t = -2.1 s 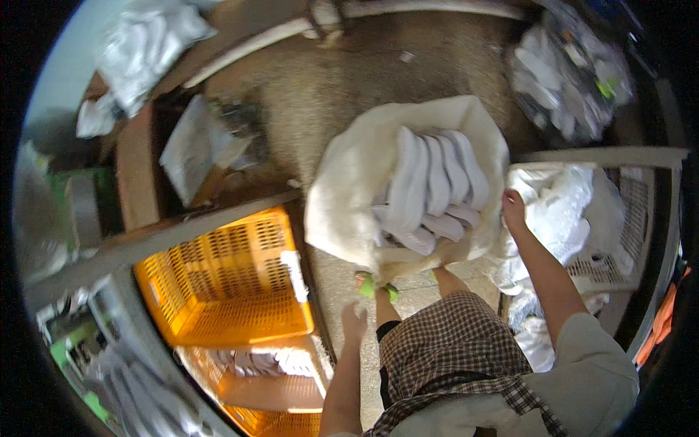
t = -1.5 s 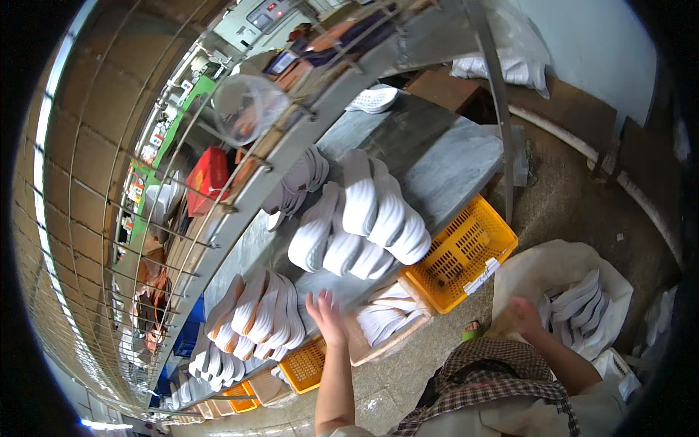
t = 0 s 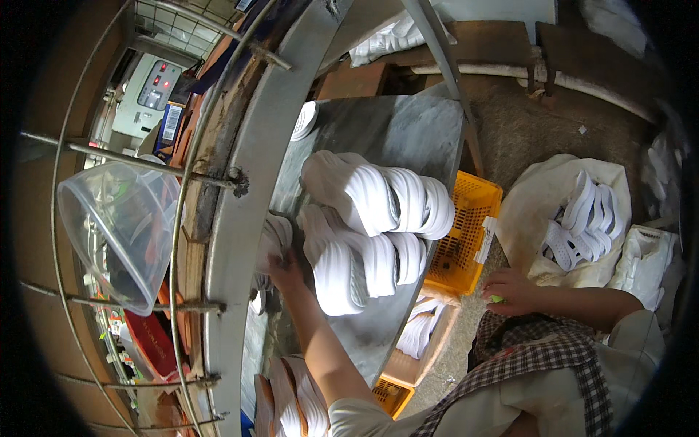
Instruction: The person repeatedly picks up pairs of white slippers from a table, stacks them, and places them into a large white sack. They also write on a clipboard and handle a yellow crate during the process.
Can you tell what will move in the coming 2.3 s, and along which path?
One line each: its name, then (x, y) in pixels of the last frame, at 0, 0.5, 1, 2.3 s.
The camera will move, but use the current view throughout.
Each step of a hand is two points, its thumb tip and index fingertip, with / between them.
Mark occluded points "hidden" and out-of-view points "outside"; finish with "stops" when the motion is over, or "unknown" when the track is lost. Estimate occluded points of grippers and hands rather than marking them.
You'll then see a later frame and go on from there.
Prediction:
stack of white slipper soles: (273, 240) (349, 376) (472, 397) (642, 242)
left hand: (280, 253)/(279, 253) (394, 414)/(389, 399) (440, 428)/(404, 414) (577, 223)/(574, 213)
right hand: (491, 308)/(486, 299) (397, 334)/(395, 346) (485, 348)/(458, 331) (639, 212)/(614, 226)

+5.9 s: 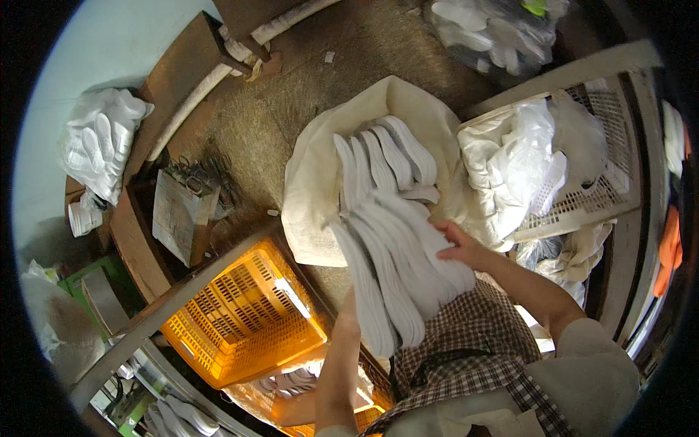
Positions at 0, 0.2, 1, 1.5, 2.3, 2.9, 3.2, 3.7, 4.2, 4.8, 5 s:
large white cloth sack: (371, 164) (371, 164) (354, 175) (345, 191) (360, 191) (362, 196) (374, 191) (364, 225) (354, 225) (366, 189) (360, 202)
stack of white slipper soles: (402, 268) (392, 197) (383, 184) (356, 195) (364, 198) (364, 198) (364, 198) (364, 198) (364, 198) hidden hidden
right hand: (437, 258)/(433, 227) (427, 200)/(428, 166) (415, 175)/(423, 145) (380, 204)/(388, 174) (395, 277)/(401, 258) (401, 241)/(407, 242) (397, 243)/(402, 245) (409, 222)/(411, 217) (399, 316)/(393, 304) (398, 207)/(398, 202) (371, 237)/(372, 231)

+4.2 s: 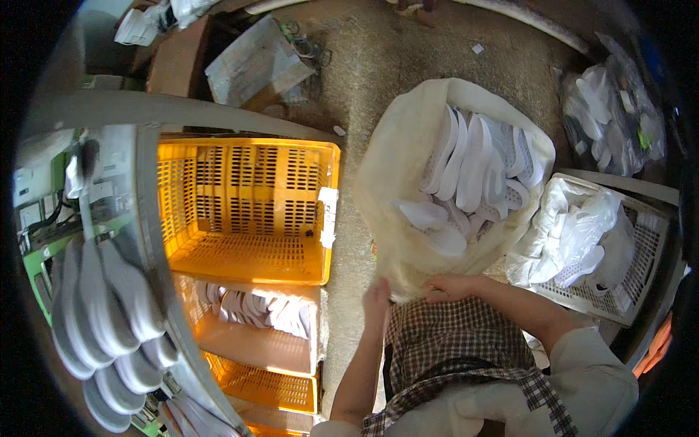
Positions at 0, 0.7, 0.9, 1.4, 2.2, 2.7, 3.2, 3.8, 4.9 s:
large white cloth sack: (450, 186) (453, 168) (450, 173) (443, 178) (476, 168) stops
stack of white slipper soles: hidden (91, 390) (91, 390) (127, 436) outside hidden outside outside hidden
left hand: (386, 281)/(396, 281) (170, 400)/(167, 397) (135, 364)/(138, 360) (123, 337)/(125, 327) outside outside outside/(262, 395) (325, 380)/(370, 330) unknown
right hand: (434, 297)/(430, 283) (494, 197)/(495, 193) (471, 205)/(473, 200) (415, 281)/(417, 275) (248, 428)/(247, 427) outside outside/(450, 397) (537, 326)/(476, 331) unknown

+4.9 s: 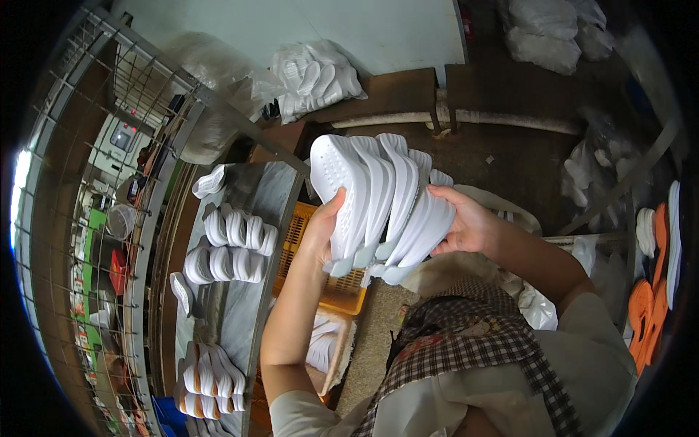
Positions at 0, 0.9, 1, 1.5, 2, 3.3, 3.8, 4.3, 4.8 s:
large white cloth sack: (486, 224) (486, 224) (486, 224) (486, 224) (486, 224) (486, 224) (468, 195) (464, 207) (457, 214)
stack of white slipper soles: (380, 208) (365, 174) (366, 171) (398, 225) (404, 248) (483, 260) (477, 257) (456, 253) (456, 253)
left hand: (340, 188)/(362, 193) (356, 210)/(354, 189) (353, 208)/(351, 187) (379, 191)/(382, 178) (399, 237)/(400, 229) (462, 255)/(448, 257) (439, 301)/(440, 300) (435, 314)/(437, 310) (432, 327)/(431, 331)
right hand: (430, 187)/(415, 205) (437, 207)/(435, 165) (437, 208)/(437, 161) (461, 206)/(448, 169) (488, 238)/(465, 222) (509, 248)/(506, 236) (502, 251)/(503, 236) (477, 246)/(479, 248) (485, 177)/(492, 182)

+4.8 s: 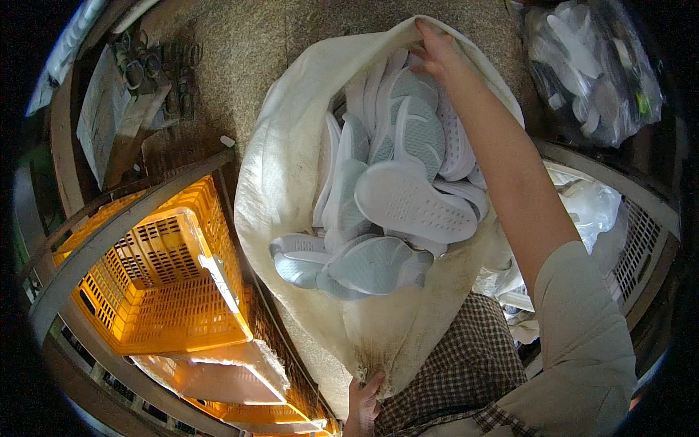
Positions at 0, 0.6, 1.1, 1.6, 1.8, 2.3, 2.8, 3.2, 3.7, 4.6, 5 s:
large white cloth sack: (377, 197) (388, 226) (477, 299) (439, 38) outside outside outside (449, 22) (463, 37) (519, 58) (510, 85)
left hand: (373, 374)/(372, 368) (383, 366)/(381, 361) (381, 421)/(375, 402) (204, 188)/(193, 163) (239, 88)/(222, 82) (450, 149)/(436, 119) (424, 112)/(413, 101) (451, 175)/(446, 162) (463, 101)/(474, 96) (411, 116)/(424, 102) (444, 123)/(418, 129)
right hand: (415, 19)/(425, 29) (487, 134)/(495, 127) (624, 144)/(618, 161) (610, 121)/(608, 137) (598, 97)/(607, 115) (414, 103)/(435, 116) (438, 148)/(428, 121) (436, 100)/(421, 97) (431, 125)/(419, 110) (440, 121)/(426, 94) (484, 140)/(490, 119)

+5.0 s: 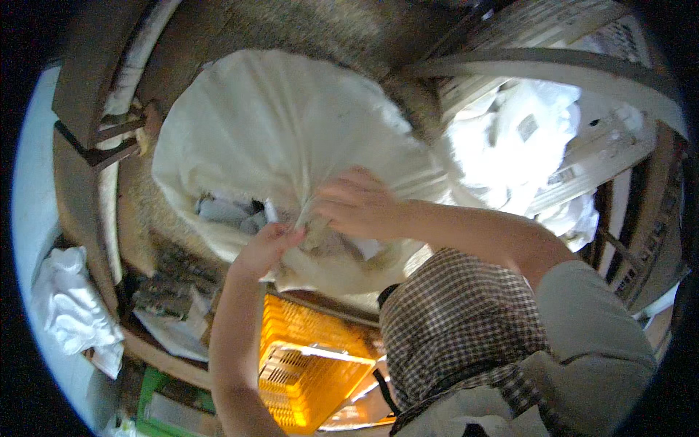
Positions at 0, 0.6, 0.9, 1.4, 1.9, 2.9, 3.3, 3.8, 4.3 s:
large white cloth sack: (297, 169) (317, 169) (322, 167) (309, 163) (293, 164) (301, 159) (302, 160) (305, 164) (285, 175)
left hand: (304, 232)/(304, 233) (306, 223)/(300, 225) (323, 246)/(309, 220) (283, 234)/(273, 231) (276, 236)/(261, 232) (295, 221)/(278, 203) (300, 236)/(292, 225) (304, 241)/(300, 236) (303, 251)/(284, 249)
right hand: (334, 223)/(318, 212) (315, 236)/(316, 225) (323, 242)/(327, 235) (353, 220)/(357, 216) (376, 223)/(382, 220) (294, 222)/(289, 200) (286, 209)/(289, 189) (305, 237)/(297, 225) (305, 234)/(317, 226)

